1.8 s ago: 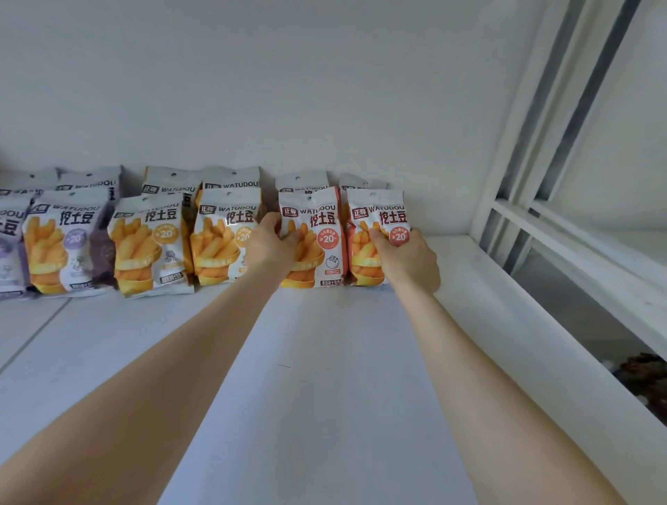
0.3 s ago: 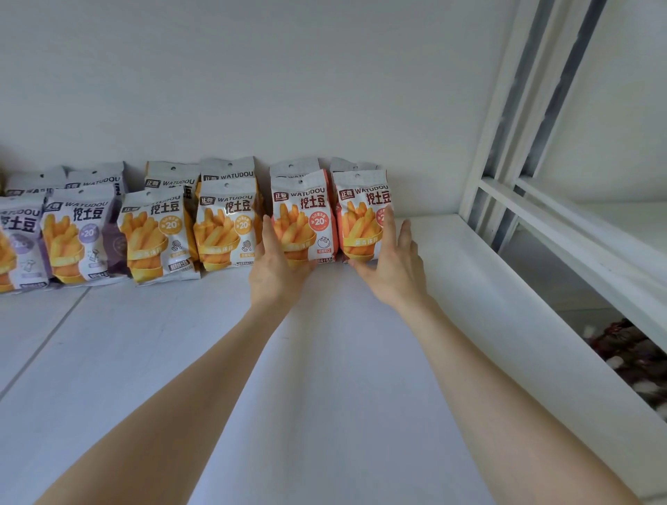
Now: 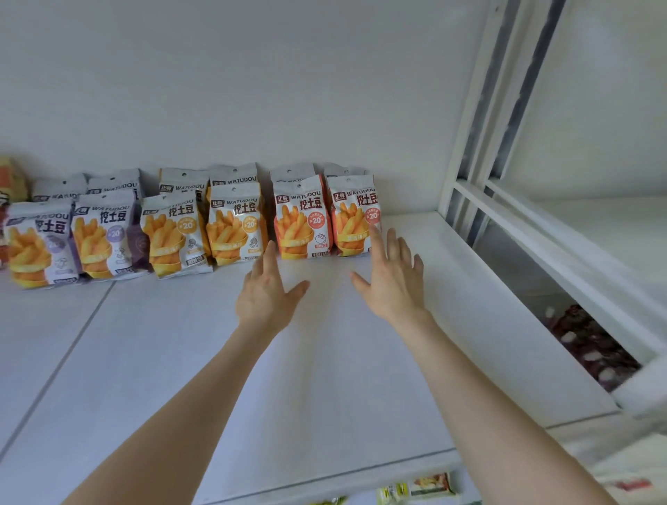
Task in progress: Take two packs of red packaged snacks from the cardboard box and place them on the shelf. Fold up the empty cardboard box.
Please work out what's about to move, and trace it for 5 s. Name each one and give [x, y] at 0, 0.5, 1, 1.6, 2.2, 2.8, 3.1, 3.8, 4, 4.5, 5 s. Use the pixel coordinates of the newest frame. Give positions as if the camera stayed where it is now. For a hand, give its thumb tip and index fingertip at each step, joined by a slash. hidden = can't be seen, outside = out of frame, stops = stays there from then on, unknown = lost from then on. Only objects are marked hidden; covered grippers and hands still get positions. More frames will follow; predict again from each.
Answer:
left hand: [307, 278]/[267, 237] [278, 331]/[240, 272] outside/[253, 441] unknown
right hand: [352, 270]/[377, 225] [348, 337]/[387, 280] outside unknown

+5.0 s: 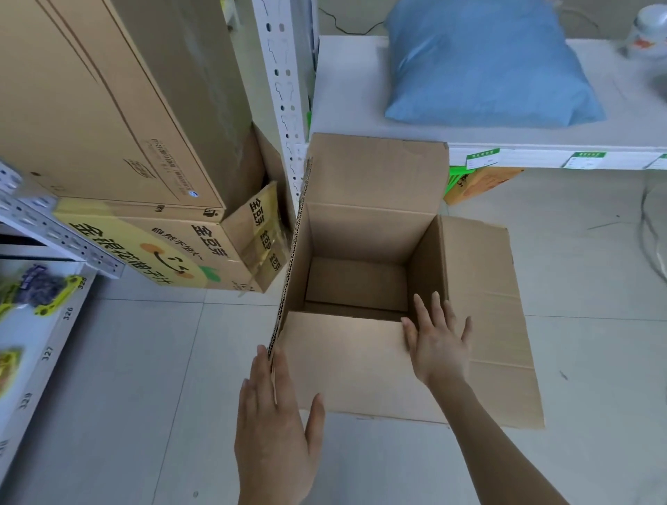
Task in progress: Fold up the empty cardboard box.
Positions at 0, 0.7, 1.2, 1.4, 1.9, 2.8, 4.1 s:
brown cardboard box with orange print: [365, 297] [377, 309] [370, 321] [360, 344] [328, 376] [299, 359] [325, 313]
left hand: [315, 384]/[280, 352] [368, 358]/[349, 357] [343, 365]/[326, 339] [334, 390]/[311, 364] [304, 432]/[273, 392] [241, 384]/[220, 344] [318, 210]/[271, 181]
right hand: [410, 316]/[419, 293] [496, 358]/[539, 334] [493, 375]/[541, 357] [494, 401]/[545, 383] [477, 467]/[517, 443] [320, 394]/[356, 350] [392, 219]/[428, 203]

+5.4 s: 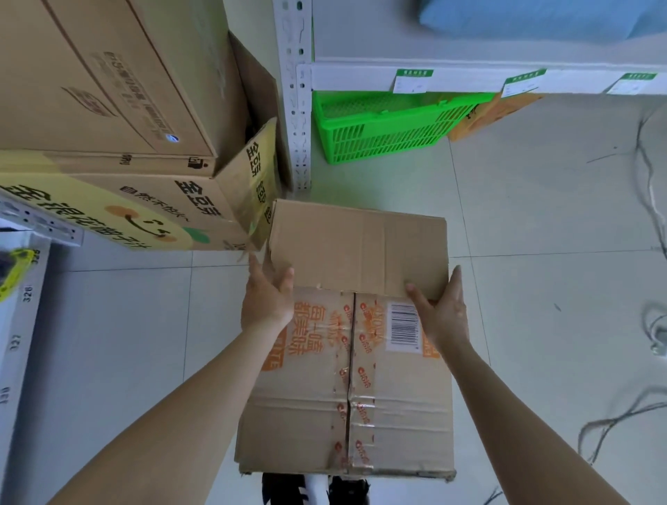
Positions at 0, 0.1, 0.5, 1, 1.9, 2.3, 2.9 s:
brown cardboard box with orange print: [352, 338] [352, 339] [351, 336] [395, 310] [555, 252] [602, 236] [612, 234]
left hand: [290, 265]/[254, 251] [289, 273]/[259, 277] [289, 276]/[264, 284] [334, 252]/[307, 258] [502, 202]/[463, 211] [553, 191]/[513, 199] [567, 185]/[525, 198]
right hand: [404, 283]/[454, 265] [406, 284]/[452, 283] [408, 290]/[435, 290] [450, 262]/[473, 259] [607, 201]/[612, 203] [654, 189]/[652, 191] outside/[659, 190]

